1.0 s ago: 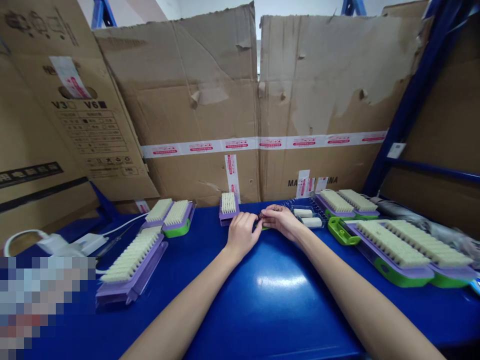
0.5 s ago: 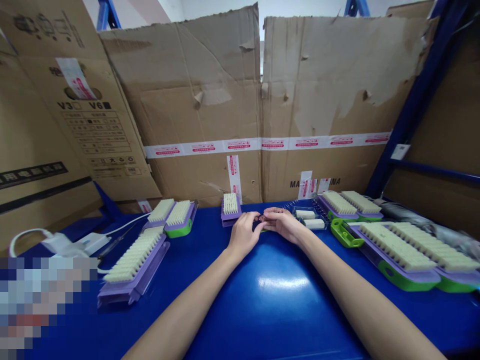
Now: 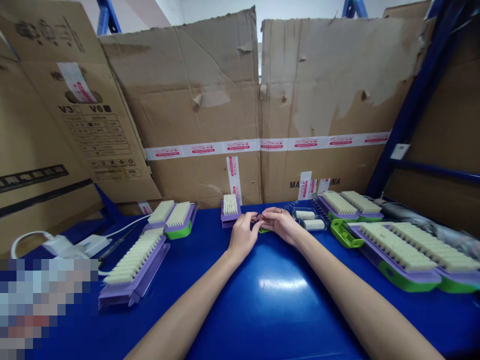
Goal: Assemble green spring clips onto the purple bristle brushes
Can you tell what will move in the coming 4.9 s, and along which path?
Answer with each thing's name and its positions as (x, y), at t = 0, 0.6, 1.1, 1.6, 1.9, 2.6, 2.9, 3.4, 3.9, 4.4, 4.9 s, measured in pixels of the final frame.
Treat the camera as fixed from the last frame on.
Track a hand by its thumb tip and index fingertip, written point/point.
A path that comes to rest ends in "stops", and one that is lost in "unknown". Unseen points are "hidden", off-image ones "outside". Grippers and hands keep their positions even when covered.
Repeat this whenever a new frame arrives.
green plastic clip: (264, 230) hidden hidden hidden hidden (265, 228) (262, 224) (259, 221) stops
metal coil spring: hidden hidden (273, 213) (272, 214) (274, 212) (277, 213) (276, 215) (274, 218) (267, 224) stops
left hand: (261, 222)/(259, 216) (266, 219)/(262, 224) (263, 216)/(261, 224) (270, 229)/(260, 224) (266, 226)/(260, 222) (263, 232)/(265, 222) (258, 226)/(258, 216) (257, 220)/(252, 213) (255, 217)/(254, 213) (261, 218)/(256, 214) (257, 214)/(251, 213)
right hand: (263, 215)/(266, 212) (263, 216)/(260, 212) (262, 217)/(264, 218) (258, 223)/(262, 222) (260, 220)/(262, 219) (266, 218)/(269, 215) (265, 221)/(266, 218) (264, 220)/(263, 216) (260, 225)/(257, 221) (260, 223)/(257, 218) (259, 224)/(254, 217)

